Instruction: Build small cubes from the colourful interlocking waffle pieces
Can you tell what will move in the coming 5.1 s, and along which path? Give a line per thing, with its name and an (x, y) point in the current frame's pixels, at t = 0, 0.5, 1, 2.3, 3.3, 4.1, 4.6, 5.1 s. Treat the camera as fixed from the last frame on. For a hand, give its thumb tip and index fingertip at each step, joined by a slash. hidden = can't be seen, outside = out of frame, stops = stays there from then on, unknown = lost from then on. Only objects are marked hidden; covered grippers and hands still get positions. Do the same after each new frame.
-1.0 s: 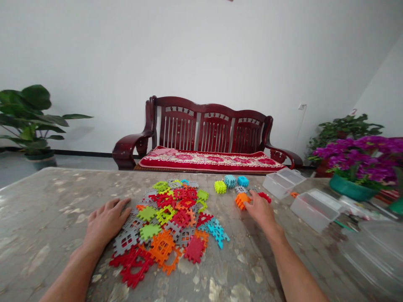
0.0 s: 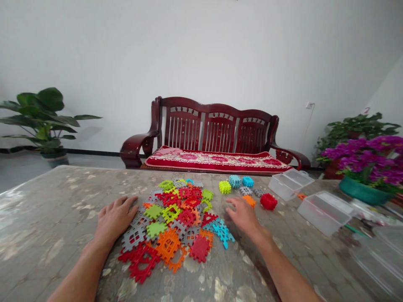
grey lattice waffle piece: hidden (202, 214) (206, 203) (245, 189) stops
small solid grey waffle piece: hidden hidden hidden (209, 204) (209, 204) (209, 204) (209, 206) (219, 205)
right hand: (230, 208)/(225, 201) (205, 208)/(205, 209) (218, 201)/(216, 202) (247, 194)/(249, 185) (250, 192)/(252, 186) (230, 196)/(228, 190) (216, 204)/(213, 195) (231, 207)/(225, 199)

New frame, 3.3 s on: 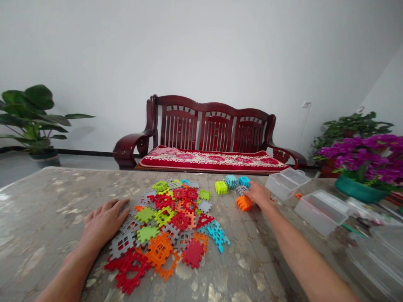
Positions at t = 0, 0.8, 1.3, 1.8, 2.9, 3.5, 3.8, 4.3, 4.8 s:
small solid grey waffle piece: (205, 206) (205, 206) (204, 207) (215, 206) (217, 208) (244, 187) (229, 196) (223, 207) (223, 207)
right hand: (247, 192)/(249, 186) (226, 197)/(224, 191) (212, 206)/(209, 196) (227, 208)/(221, 200) (222, 214)/(221, 199) (246, 188)/(251, 179) (233, 200)/(234, 185) (241, 192)/(245, 187) (244, 187)/(248, 183)

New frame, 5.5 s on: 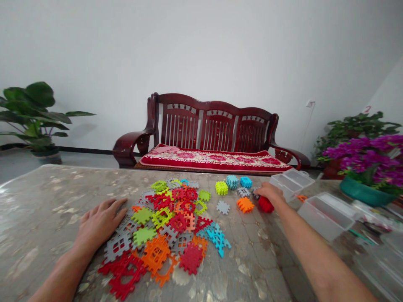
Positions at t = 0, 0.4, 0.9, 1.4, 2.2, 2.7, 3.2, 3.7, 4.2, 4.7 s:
small solid grey waffle piece: (223, 207) (223, 207) (223, 207) (221, 207) hidden hidden hidden (257, 192) stops
lime green waffle piece with hole: (200, 206) (200, 206) (200, 206) (200, 206) (200, 206) (200, 206) (200, 206) (200, 206) (206, 207) (214, 204)
right hand: (256, 192)/(260, 191) (255, 195)/(259, 189) (257, 197)/(259, 191) (227, 210)/(224, 196) (246, 192)/(248, 187) (245, 191)/(245, 186) (245, 192)/(246, 188) (211, 209)/(203, 203) (212, 212)/(208, 213) (220, 200)/(217, 205)

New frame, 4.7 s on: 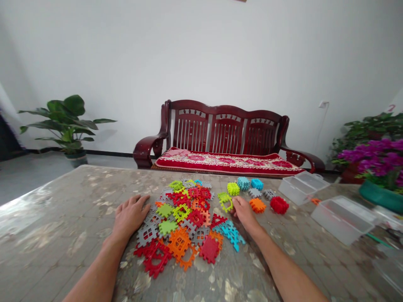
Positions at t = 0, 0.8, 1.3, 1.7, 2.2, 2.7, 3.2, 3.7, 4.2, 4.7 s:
lime green waffle piece with hole: (227, 204) (224, 205) (232, 202) (232, 202) (233, 190) (233, 187) stops
right hand: (233, 199)/(229, 204) (224, 210)/(221, 199) (232, 206)/(234, 195) (233, 208)/(235, 196) (234, 197)/(237, 186) (235, 187)/(240, 180) (235, 188)/(240, 181) (239, 196)/(230, 175) (237, 196)/(225, 177) (236, 198)/(226, 178)

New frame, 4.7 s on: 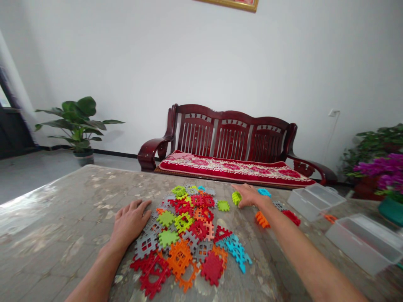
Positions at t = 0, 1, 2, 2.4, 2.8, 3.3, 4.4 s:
small solid lime green waffle piece: (224, 206) (224, 206) (223, 202) (227, 207) (239, 210) (240, 209) (242, 210)
left hand: (148, 209)/(150, 202) (148, 209)/(150, 202) (148, 209)/(150, 202) (149, 209)/(150, 202) (149, 209)/(150, 202) (149, 209)/(149, 202) (173, 212)/(175, 202)
right hand: (241, 208)/(231, 185) (230, 199)/(227, 189) (231, 200)/(224, 194) (235, 220)/(225, 210) (246, 223)/(237, 212) (247, 223)/(237, 211) (234, 219)/(229, 211)

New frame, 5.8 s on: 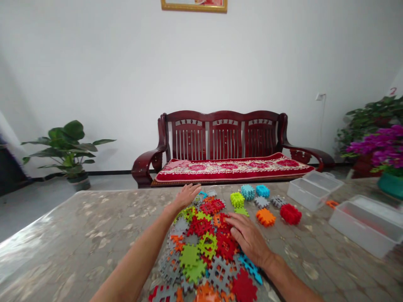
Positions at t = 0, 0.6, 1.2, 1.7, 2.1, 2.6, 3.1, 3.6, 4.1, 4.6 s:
pile of colourful waffle pieces: (203, 248) (206, 255) (207, 258) (199, 274) (202, 277) (216, 275) (217, 278) (218, 278) (219, 275) (219, 275)
left hand: (200, 189)/(202, 186) (219, 205)/(218, 204) (228, 207)/(226, 212) (171, 219)/(172, 209) (166, 227)/(167, 221) (182, 212)/(184, 210) (176, 224)/(180, 215) (170, 230)/(172, 219) (169, 239)/(172, 227) (170, 236)/(173, 225)
right hand: (231, 229)/(224, 222) (229, 229)/(224, 218) (239, 219)/(232, 218) (234, 225)/(227, 215) (229, 231)/(222, 222) (237, 232)/(230, 226) (249, 228)/(240, 225) (247, 231)/(239, 227) (245, 230)/(239, 225) (194, 273)/(185, 252)

